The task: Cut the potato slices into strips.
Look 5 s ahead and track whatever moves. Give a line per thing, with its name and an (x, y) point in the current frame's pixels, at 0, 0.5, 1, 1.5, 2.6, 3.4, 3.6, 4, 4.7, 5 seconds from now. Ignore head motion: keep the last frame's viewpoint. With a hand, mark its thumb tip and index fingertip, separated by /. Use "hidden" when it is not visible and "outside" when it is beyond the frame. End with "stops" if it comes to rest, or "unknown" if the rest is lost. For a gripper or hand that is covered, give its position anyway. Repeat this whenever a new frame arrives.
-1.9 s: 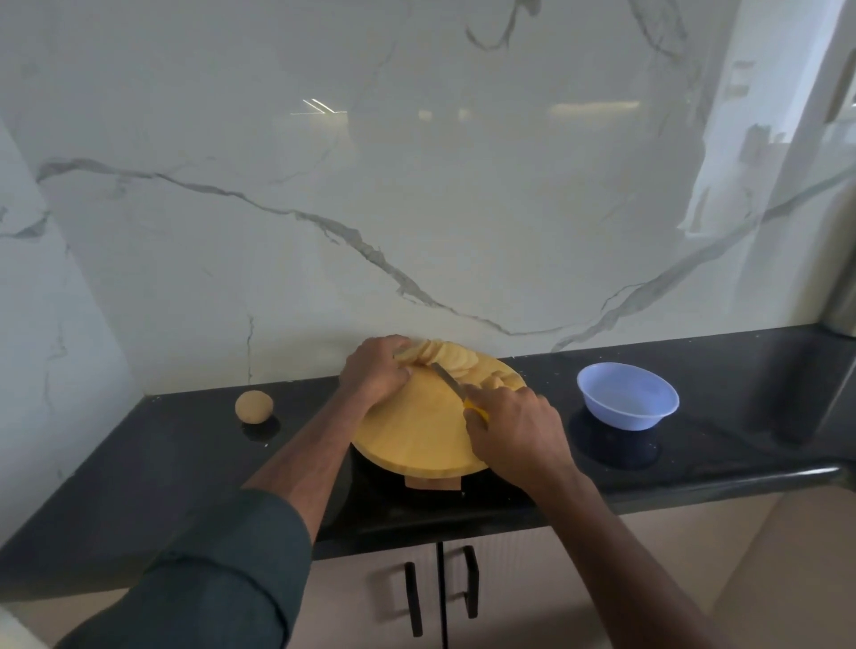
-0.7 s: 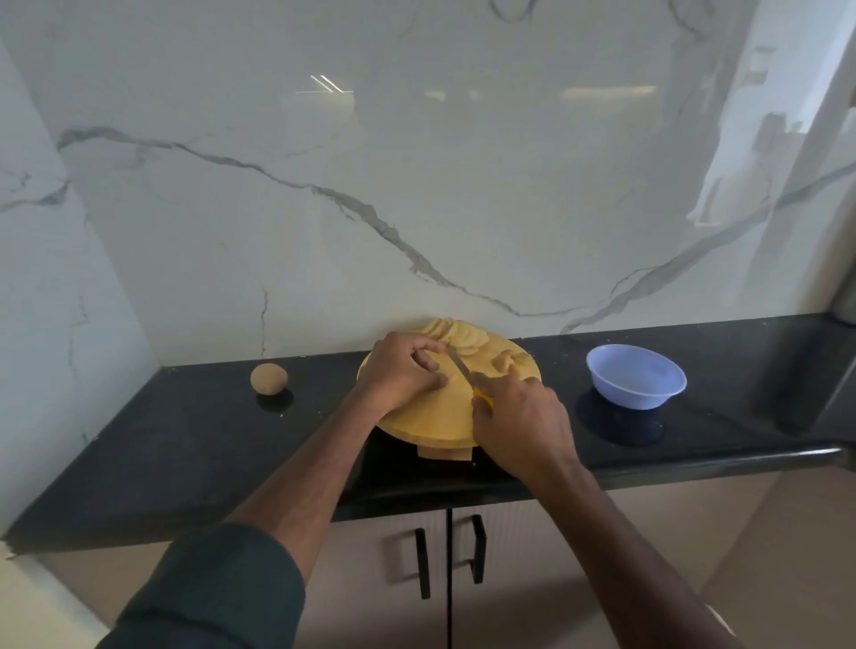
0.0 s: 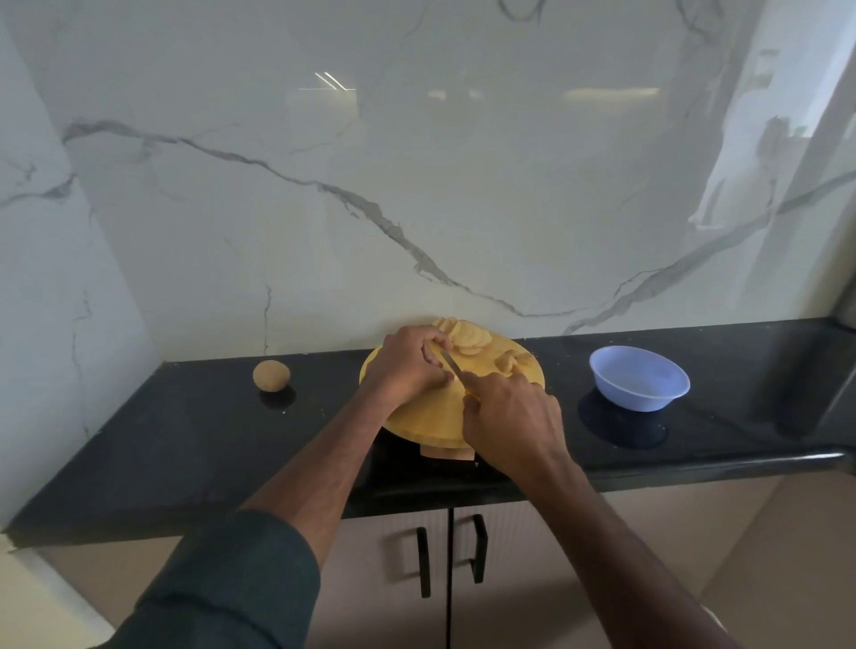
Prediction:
small yellow-handled knife: (460, 375) (457, 376) (489, 406) (464, 388) (484, 407) (457, 389) (459, 387) (454, 382) (484, 389) (458, 389)
left hand: (453, 381)/(454, 351) (446, 377)/(465, 374) (447, 377)/(467, 361) (443, 375)/(445, 333) (433, 373)/(460, 372) (443, 377)/(439, 351) (442, 377)/(439, 351) (434, 374)/(447, 360) (444, 376)/(444, 344) (437, 379)/(433, 346)
right hand: (472, 384)/(456, 361) (469, 388)/(457, 382) (501, 411)/(484, 384) (471, 398)/(461, 374) (495, 414)/(481, 395) (465, 401)/(458, 378) (464, 401)/(458, 376) (459, 387)/(447, 377) (498, 400)/(483, 385) (465, 399)/(456, 381)

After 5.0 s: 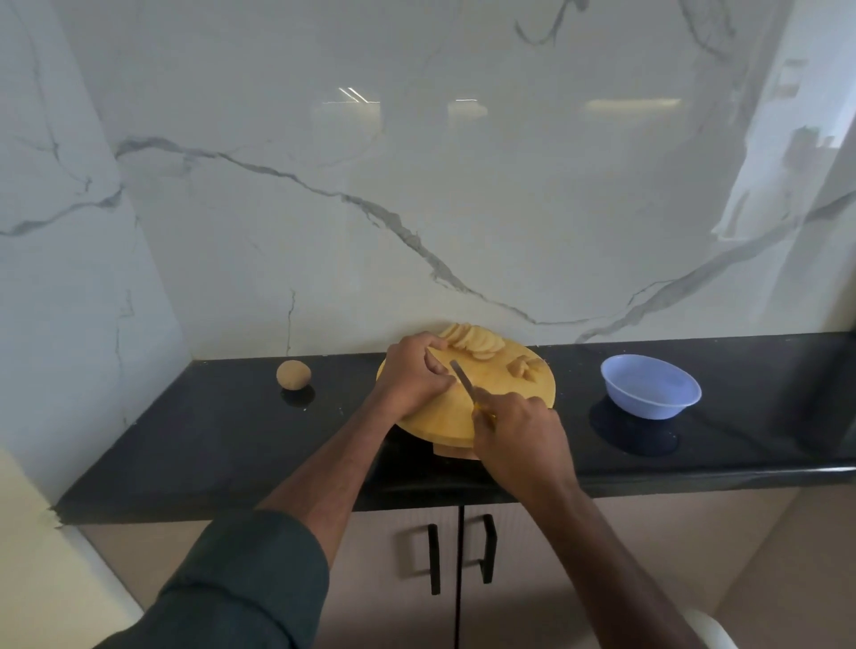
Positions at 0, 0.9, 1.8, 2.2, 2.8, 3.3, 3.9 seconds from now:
small yellow-handled knife: (471, 391) (474, 400) (466, 389) (468, 391) (475, 403) (519, 393) (507, 398)
left hand: (451, 381)/(448, 350) (441, 371)/(463, 376) (450, 384)/(442, 364) (450, 383)/(444, 363) (439, 374)/(457, 374) (493, 377)/(468, 376) (476, 363)/(459, 363)
right hand: (477, 401)/(469, 384) (480, 403)/(474, 398) (473, 400)/(465, 377) (477, 398)/(466, 378) (483, 411)/(476, 396) (525, 403)/(519, 385) (514, 408)/(508, 386)

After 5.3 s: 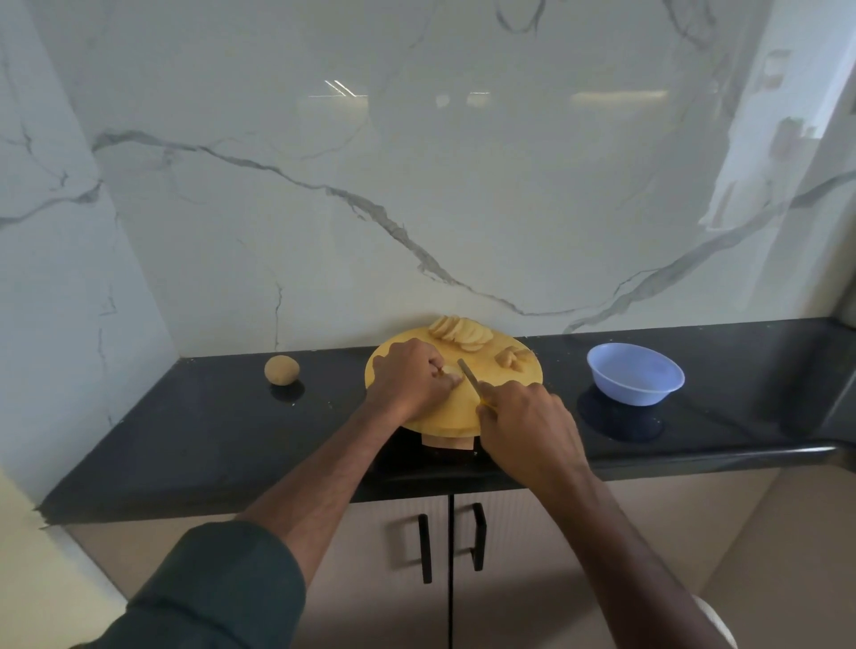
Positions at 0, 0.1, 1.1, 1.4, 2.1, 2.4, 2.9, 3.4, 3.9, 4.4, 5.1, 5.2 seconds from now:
small yellow-handled knife: (476, 387) (474, 387) (460, 374) (456, 372) (479, 387) (482, 380) (454, 374) (451, 369) (451, 371) (467, 391) (448, 380) (445, 383)
left hand: (456, 373)/(431, 385) (452, 371)/(430, 381) (449, 375)/(423, 382) (447, 374)/(426, 380) (452, 372)/(445, 362) (448, 376)/(439, 359) (443, 376)/(433, 378) (442, 374)/(441, 372) (441, 372)/(428, 378) (441, 368)/(435, 372) (414, 355)/(429, 357) (412, 356)/(430, 357)
right hand: (480, 395)/(472, 378) (477, 396)/(472, 381) (467, 383)/(460, 374) (464, 382)/(455, 374) (488, 402)/(480, 393) (492, 390)/(485, 390) (462, 381)/(454, 370) (460, 377)/(452, 374) (460, 383)/(462, 394) (480, 400)/(471, 392) (458, 390)/(449, 380) (455, 394)/(447, 388)

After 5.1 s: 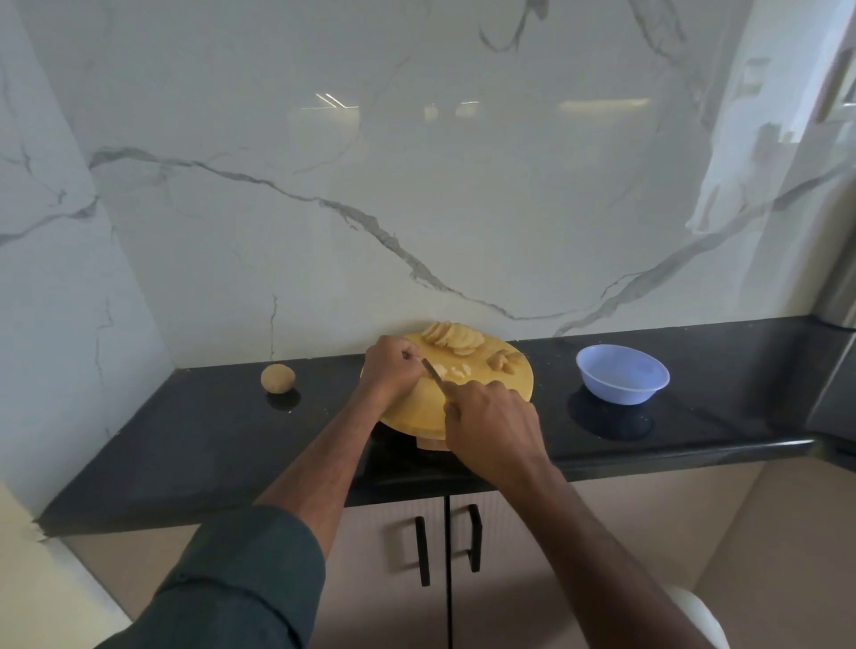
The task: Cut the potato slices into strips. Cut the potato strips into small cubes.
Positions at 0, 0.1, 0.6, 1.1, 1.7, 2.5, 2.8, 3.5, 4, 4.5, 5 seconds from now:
small yellow-handled knife: (441, 384) (438, 387) (481, 378) (487, 374) (490, 358) (495, 354) (497, 356) (497, 355) (497, 356) (499, 358) (472, 370)
first bunch of potato slices: (452, 371) (452, 371) (486, 367) stops
second bunch of potato slices: hidden hidden hidden hidden hidden (433, 332) (437, 332) (443, 332) (440, 328) (433, 326) (417, 370)
left hand: (407, 360)/(423, 362) (405, 362)/(423, 363) (427, 370)/(442, 361) (433, 366)/(444, 361) (438, 362)/(446, 366) (424, 325)/(417, 340) (437, 327)/(418, 332) (434, 331)/(430, 332) (440, 330)/(433, 329) (443, 335)/(436, 316) (447, 387)/(443, 356)
right hand: (451, 393)/(442, 384) (448, 398)/(440, 392) (491, 391)/(485, 389) (495, 384)/(490, 373) (497, 377)/(491, 347) (503, 384)/(501, 351) (503, 381)/(501, 352) (503, 382)/(501, 349) (503, 382)/(503, 349) (506, 380)/(504, 347) (479, 389)/(473, 358)

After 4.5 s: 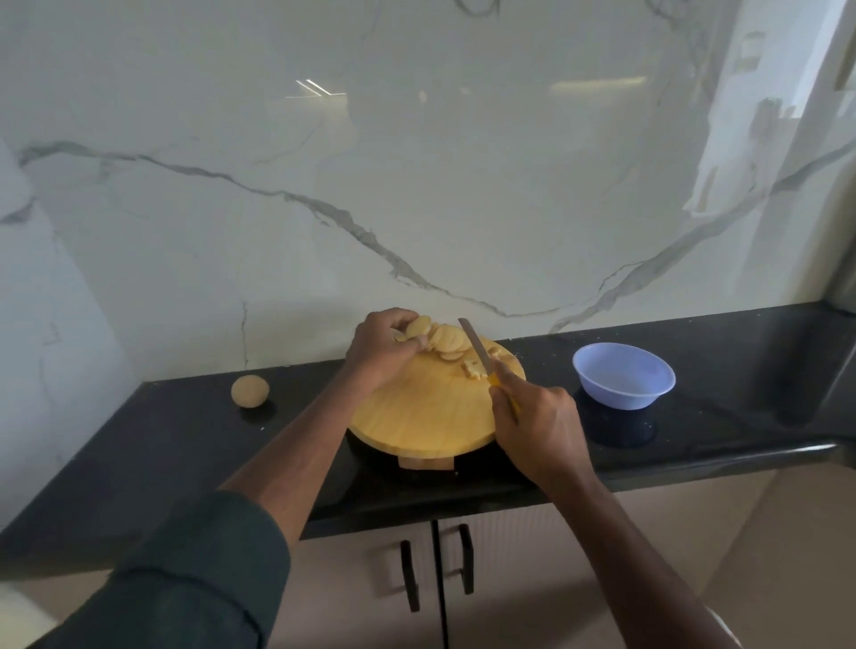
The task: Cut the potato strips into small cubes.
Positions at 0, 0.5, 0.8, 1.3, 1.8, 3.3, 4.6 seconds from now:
small yellow-handled knife: (487, 364) (457, 380) (441, 393) (436, 391) (440, 400) (432, 396) (426, 396)
second bunch of potato slices: (416, 329) (398, 380) (399, 378) (414, 377) (421, 378) (416, 380) (408, 378)
left hand: (426, 338)/(419, 318) (431, 397)/(426, 363) (432, 399)/(431, 350) (425, 400)/(441, 369) (423, 399)/(441, 384) (426, 400)/(438, 388) (423, 395)/(426, 367)
right hand: (496, 389)/(492, 352) (464, 401)/(457, 366) (451, 403)/(443, 386) (448, 401)/(433, 381) (451, 424)/(444, 409) (446, 410)/(432, 399) (436, 409)/(428, 396)

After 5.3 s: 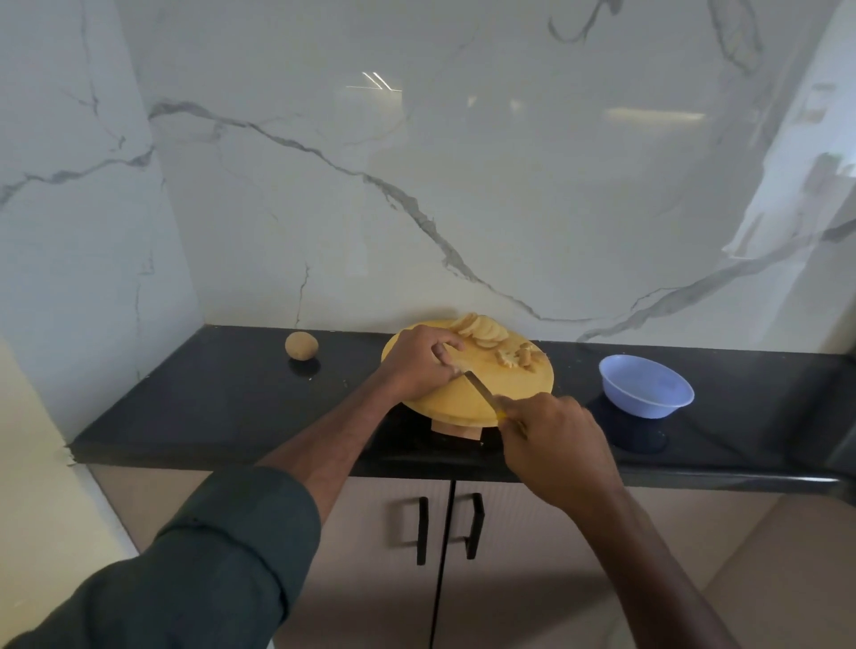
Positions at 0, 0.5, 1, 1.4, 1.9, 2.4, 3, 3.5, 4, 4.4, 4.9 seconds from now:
small yellow-handled knife: (492, 401) (462, 370) (465, 380) (485, 377) (459, 373) (468, 390) (498, 381) (494, 384) (482, 376) (477, 371) (475, 374)
left hand: (460, 372)/(465, 347) (453, 371)/(458, 339) (450, 368)/(462, 359) (455, 374)/(455, 344) (449, 370)/(450, 344) (451, 369)/(453, 349) (458, 373)/(479, 356) (469, 370)/(477, 353) (452, 373)/(457, 352) (465, 374)/(467, 353) (456, 374)/(444, 369)
right hand: (504, 408)/(491, 388) (468, 379)/(460, 369) (476, 389)/(464, 383) (495, 386)/(484, 369) (467, 383)/(458, 368) (478, 398)/(465, 385) (506, 387)/(497, 373) (500, 392)/(496, 382) (485, 403)/(484, 402) (480, 400)/(479, 397) (480, 397)/(475, 387)

